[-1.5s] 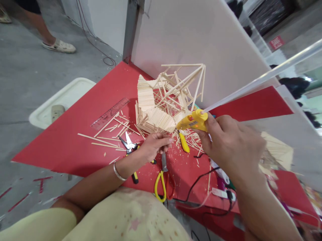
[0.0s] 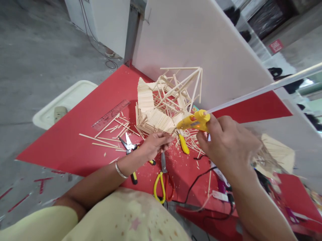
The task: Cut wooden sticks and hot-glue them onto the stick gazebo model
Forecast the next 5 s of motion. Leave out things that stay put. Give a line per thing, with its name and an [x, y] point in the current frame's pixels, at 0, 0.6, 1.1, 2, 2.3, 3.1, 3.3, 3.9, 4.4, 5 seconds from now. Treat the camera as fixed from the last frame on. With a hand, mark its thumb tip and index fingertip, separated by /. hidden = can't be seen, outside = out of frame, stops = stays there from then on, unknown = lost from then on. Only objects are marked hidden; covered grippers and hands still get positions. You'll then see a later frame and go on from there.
yellow hot glue gun: [197, 121] [197, 121] [195, 123] [195, 125] [198, 124] [202, 125] [205, 124] [205, 124] [204, 126] [201, 126]
right hand: [205, 130]/[208, 114] [205, 131]/[207, 114] [203, 132]/[205, 117] [202, 132]/[205, 119] [204, 131]/[207, 117] [210, 134]/[212, 121] [212, 133]/[216, 121] [212, 134]/[216, 121] [211, 134]/[216, 122] [207, 134]/[211, 124]

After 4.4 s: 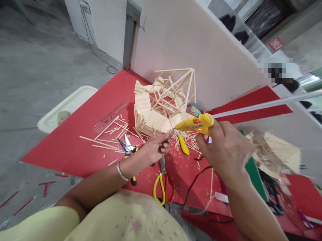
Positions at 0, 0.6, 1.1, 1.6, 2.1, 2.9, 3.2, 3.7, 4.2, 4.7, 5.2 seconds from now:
yellow hot glue gun: [198, 125] [196, 125] [197, 128] [198, 128] [205, 132] [203, 133] [201, 131] [198, 129] stops
right hand: [205, 132]/[209, 120] [202, 132]/[205, 122] [202, 134]/[208, 125] [201, 135]/[207, 126] [205, 138]/[213, 133] [204, 141]/[209, 138] [203, 140]/[208, 136] [201, 137]/[206, 128] stops

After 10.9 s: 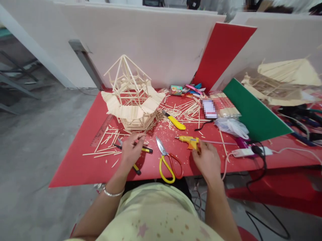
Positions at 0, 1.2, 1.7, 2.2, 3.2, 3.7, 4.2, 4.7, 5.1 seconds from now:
short wooden stick piece: [144, 135] [152, 133] [150, 133] [135, 132] [132, 129] [128, 130] [143, 131] [148, 133] [146, 130]
left hand: [144, 138]/[145, 139] [152, 134]/[154, 135] [150, 133]/[151, 136] [136, 130]/[134, 138] [132, 129]/[134, 138] [129, 130]/[128, 128] [143, 132]/[144, 132] [149, 135]/[150, 133] [145, 131]/[148, 133]
right hand: [195, 148]/[198, 140] [162, 113]/[164, 113] [160, 118]/[161, 118] [151, 128]/[153, 129] [154, 142]/[155, 142] [156, 125]/[156, 124] [156, 129]/[155, 130] [151, 132]/[147, 133] [149, 131]/[146, 128]

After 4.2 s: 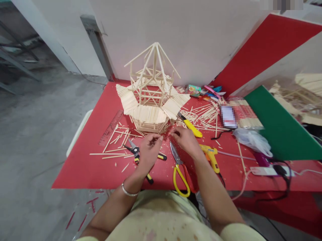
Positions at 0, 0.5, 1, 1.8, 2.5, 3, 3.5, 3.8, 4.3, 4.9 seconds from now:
scissors with yellow and red handles: [179, 165] [179, 165] [179, 165] [179, 165] [184, 166] [182, 164] [179, 165] [179, 169] [188, 167] [183, 165]
short wooden stick piece: [161, 137] [166, 140] [164, 137] [168, 143] [165, 140] [172, 148] [171, 152] [169, 155] [171, 150] [167, 146]
left hand: [162, 139]/[162, 139] [166, 142]/[167, 140] [164, 139]/[165, 140] [170, 144]/[169, 143] [167, 143]/[165, 142] [175, 151]/[175, 151] [171, 156]/[175, 159] [171, 158]/[174, 161] [172, 153]/[170, 151] [169, 149]/[166, 142]
right hand: [173, 134]/[170, 135] [170, 140]/[165, 140] [169, 139]/[165, 135] [177, 156]/[173, 148] [187, 173]/[190, 160] [177, 169]/[182, 152] [177, 171]/[179, 157] [177, 174]/[178, 161] [185, 172]/[187, 159] [182, 171]/[183, 159]

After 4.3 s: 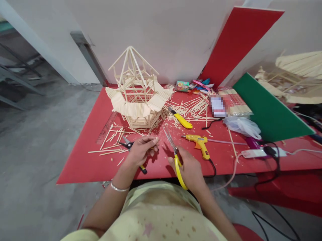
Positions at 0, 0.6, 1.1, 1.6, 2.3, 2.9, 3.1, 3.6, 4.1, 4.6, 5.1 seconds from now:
scissors with yellow and red handles: [177, 155] [173, 153] [167, 152] [167, 153] [167, 153] [168, 153] [168, 153] [169, 152] [169, 151] [173, 153] [172, 150]
left hand: [157, 141]/[158, 141] [156, 138]/[154, 133] [156, 141]/[154, 139] [156, 140]/[155, 140] [158, 142]/[155, 141] [157, 141]/[155, 141] [157, 141]/[155, 141] [157, 139]/[156, 141] [157, 142]/[156, 142] [156, 138]/[156, 140] [155, 138]/[155, 134]
right hand: [172, 158]/[175, 147] [170, 158]/[172, 147] [165, 157]/[167, 145] [164, 157]/[166, 148] [165, 157]/[168, 145] [167, 156]/[168, 145] [166, 156]/[168, 145] [167, 156]/[169, 147] [167, 155]/[169, 144] [171, 154]/[172, 146] [173, 157]/[176, 150]

